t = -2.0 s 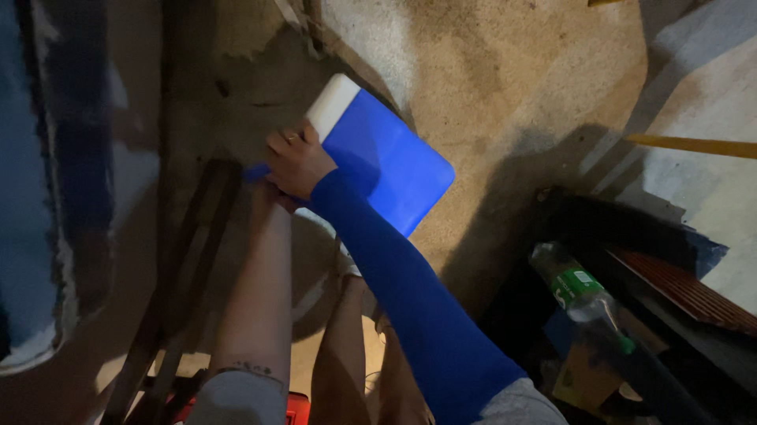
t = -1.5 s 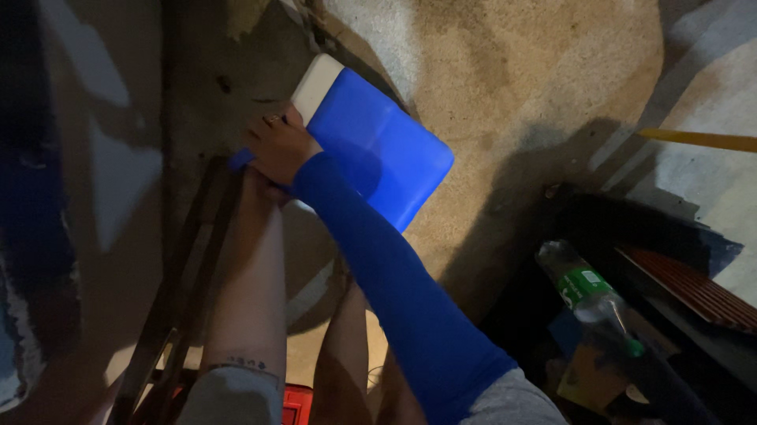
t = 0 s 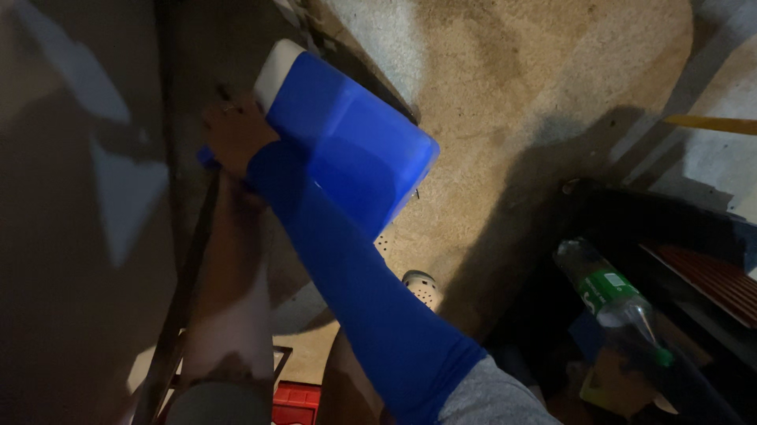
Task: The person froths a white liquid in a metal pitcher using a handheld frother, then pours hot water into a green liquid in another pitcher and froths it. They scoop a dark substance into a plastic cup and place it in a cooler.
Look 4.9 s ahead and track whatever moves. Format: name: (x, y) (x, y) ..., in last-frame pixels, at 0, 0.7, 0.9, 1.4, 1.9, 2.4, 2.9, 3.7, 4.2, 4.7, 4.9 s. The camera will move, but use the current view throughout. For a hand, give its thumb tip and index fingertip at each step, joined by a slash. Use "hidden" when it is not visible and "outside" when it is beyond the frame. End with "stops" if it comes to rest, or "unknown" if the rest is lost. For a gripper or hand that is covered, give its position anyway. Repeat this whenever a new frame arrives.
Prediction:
blue cooler with white lid: (337, 142) (337, 143) (337, 143) (336, 142) (336, 141) (349, 143) (388, 169) (484, 337) outside hidden outside
left hand: (236, 148)/(257, 140) (234, 146)/(254, 139) (233, 145)/(252, 138) (232, 145)/(252, 138) (233, 143)/(252, 138) (251, 152)/(268, 146) (297, 184)/(312, 176) (410, 403)/(351, 371) unknown
right hand: (220, 141)/(213, 133) (213, 139)/(204, 129) (214, 139)/(208, 131) (212, 136)/(209, 129) (216, 136)/(205, 125) (224, 143)/(208, 124) (285, 208)/(280, 187) outside unknown

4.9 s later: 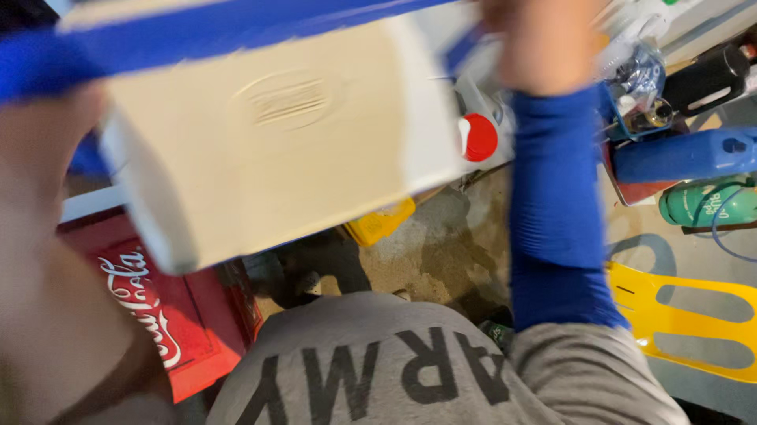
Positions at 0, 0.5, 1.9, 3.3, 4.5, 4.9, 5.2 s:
blue cooler with white lid: (284, 130) (194, 167) (179, 180) (216, 166) (217, 174) (205, 174) (190, 170)
light blue cloth: (317, 115) (317, 115) (317, 115) (173, 74) (208, 165) (263, 47) (192, 150)
left hand: (162, 127)/(126, 130) (126, 198)/(105, 216) (314, 238)/(305, 233) (95, 205)/(70, 201) (127, 210)/(88, 189) (121, 224)/(91, 201) (171, 205)/(140, 179)
right hand: (513, 41)/(508, 23) (236, 42)/(246, 56) (493, 141)/(500, 134) (213, 104)/(195, 79) (268, 184)/(238, 169) (285, 41)/(272, 26) (227, 181)/(224, 161)

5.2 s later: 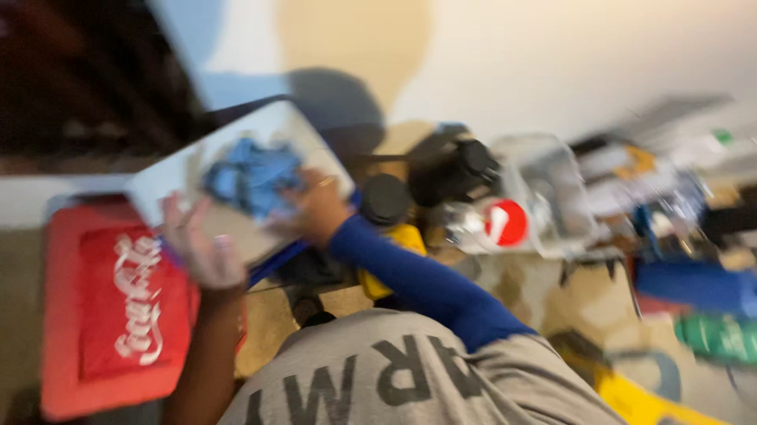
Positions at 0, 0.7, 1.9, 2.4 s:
blue cooler with white lid: (242, 189) (261, 203) stops
light blue cloth: (254, 177) (437, 193) (425, 224) (425, 224)
metal ice scoop: (538, 207) (538, 207) (524, 236) outside
left hand: (225, 230)/(203, 198) (435, 185)/(427, 170) (420, 354)/(413, 355) outside
right hand: (278, 215)/(281, 197) (506, 183)/(502, 171) (530, 268)/(533, 248) (381, 396)/(373, 388)

